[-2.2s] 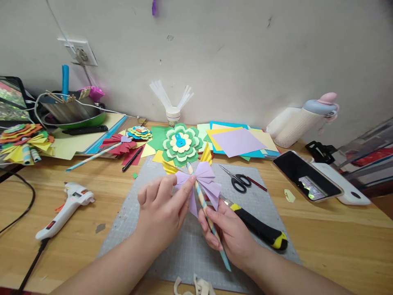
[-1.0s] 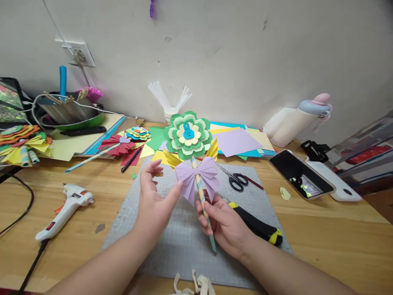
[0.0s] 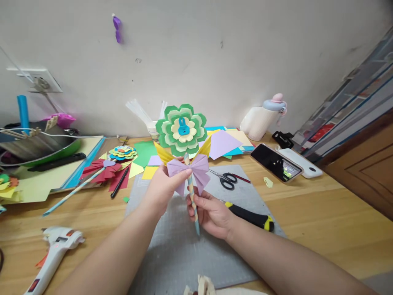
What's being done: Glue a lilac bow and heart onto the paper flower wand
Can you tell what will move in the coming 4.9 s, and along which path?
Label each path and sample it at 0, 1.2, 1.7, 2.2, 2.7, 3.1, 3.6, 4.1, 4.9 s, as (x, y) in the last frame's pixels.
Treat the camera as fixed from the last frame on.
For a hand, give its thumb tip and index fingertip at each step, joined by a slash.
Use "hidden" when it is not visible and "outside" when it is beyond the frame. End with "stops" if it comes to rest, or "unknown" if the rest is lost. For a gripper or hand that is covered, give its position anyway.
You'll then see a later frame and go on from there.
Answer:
left hand: (192, 169)/(187, 163) (189, 168)/(184, 166) (177, 159)/(173, 157) (176, 162)/(176, 163) (179, 168)/(176, 167) (178, 163)/(175, 164) (163, 165)/(167, 174) (167, 161)/(167, 172) (161, 151)/(156, 163)

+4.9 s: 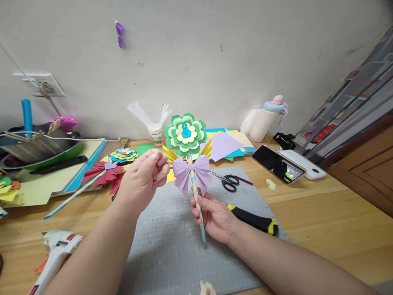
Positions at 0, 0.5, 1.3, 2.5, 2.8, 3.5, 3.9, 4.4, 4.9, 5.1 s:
left hand: (163, 152)/(158, 164) (158, 151)/(155, 163) (167, 164)/(169, 183) (190, 180)/(195, 165) (178, 163)/(175, 162) (180, 164)/(177, 166) (180, 164)/(177, 167) (178, 163)/(171, 159) (196, 172)/(191, 166) (196, 172)/(194, 170)

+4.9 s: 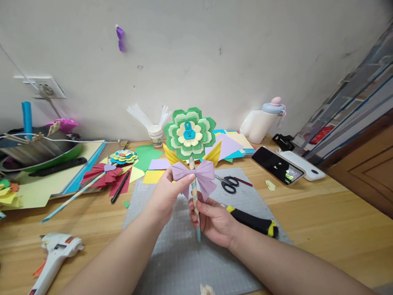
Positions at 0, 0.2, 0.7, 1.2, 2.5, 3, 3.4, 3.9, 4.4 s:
green paper flower wand with lilac bow: (193, 172) (192, 173) (190, 174) (190, 174) (196, 168) (194, 168) (193, 169) (194, 168) (180, 179)
left hand: (195, 174)/(190, 167) (195, 174)/(193, 172) (195, 175)/(194, 179) (196, 176)/(193, 175) (183, 168)/(181, 165) (184, 169)/(184, 170) (181, 172)/(183, 168) (180, 171)/(180, 172) (179, 175)/(190, 165)

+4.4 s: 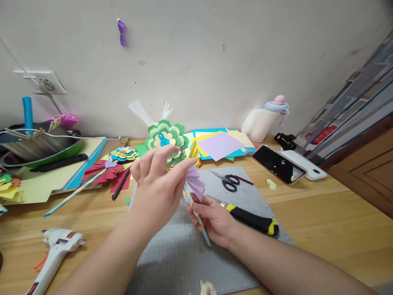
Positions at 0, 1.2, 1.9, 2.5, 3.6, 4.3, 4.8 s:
green paper flower wand with lilac bow: (181, 176) (185, 165) (189, 167) (175, 163) (186, 181) (186, 204) (186, 204)
pale yellow paper heart: (271, 184) (271, 184) (271, 184) (271, 184) (221, 188) (208, 224) (197, 245)
left hand: (180, 172)/(192, 162) (190, 210)/(192, 216) (192, 214)/(193, 219) (189, 204)/(189, 207) (210, 228)/(204, 230) (200, 249)/(193, 265) (200, 238)/(193, 247)
right hand: (191, 205)/(191, 202) (216, 166)/(214, 170) (202, 165)/(204, 166) (263, 172)/(258, 168) (223, 188)/(219, 175) (217, 221)/(215, 226) (207, 242)/(205, 244)

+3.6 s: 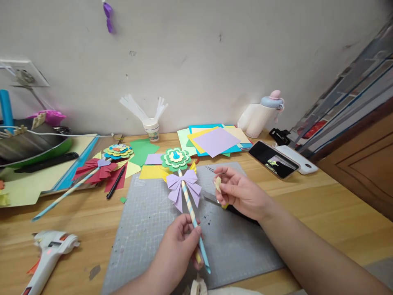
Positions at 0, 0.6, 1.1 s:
green paper flower wand with lilac bow: (182, 179) (183, 202) (183, 202)
pale yellow paper heart: (218, 185) (207, 224) (196, 246)
left hand: (208, 226)/(201, 227) (197, 246)/(191, 261) (198, 236)/(190, 245)
right hand: (220, 185)/(216, 173) (214, 219)/(212, 224) (204, 239)/(203, 242)

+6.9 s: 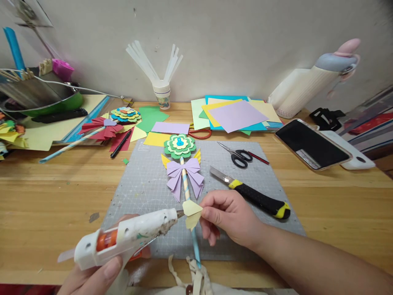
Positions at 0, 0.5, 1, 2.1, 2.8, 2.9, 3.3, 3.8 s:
pale yellow paper heart: (192, 212) (193, 209) (199, 195) (192, 210) (189, 204) (191, 201) (191, 200) (192, 209)
white hot glue gun: hidden (96, 201) (84, 186) stops
right hand: (199, 209)/(201, 218) (199, 204)/(203, 214) (202, 188)/(205, 198) (191, 207)/(196, 216) (194, 203)/(202, 214) (194, 203)/(201, 214) (196, 207)/(201, 215) (206, 210)/(194, 209)

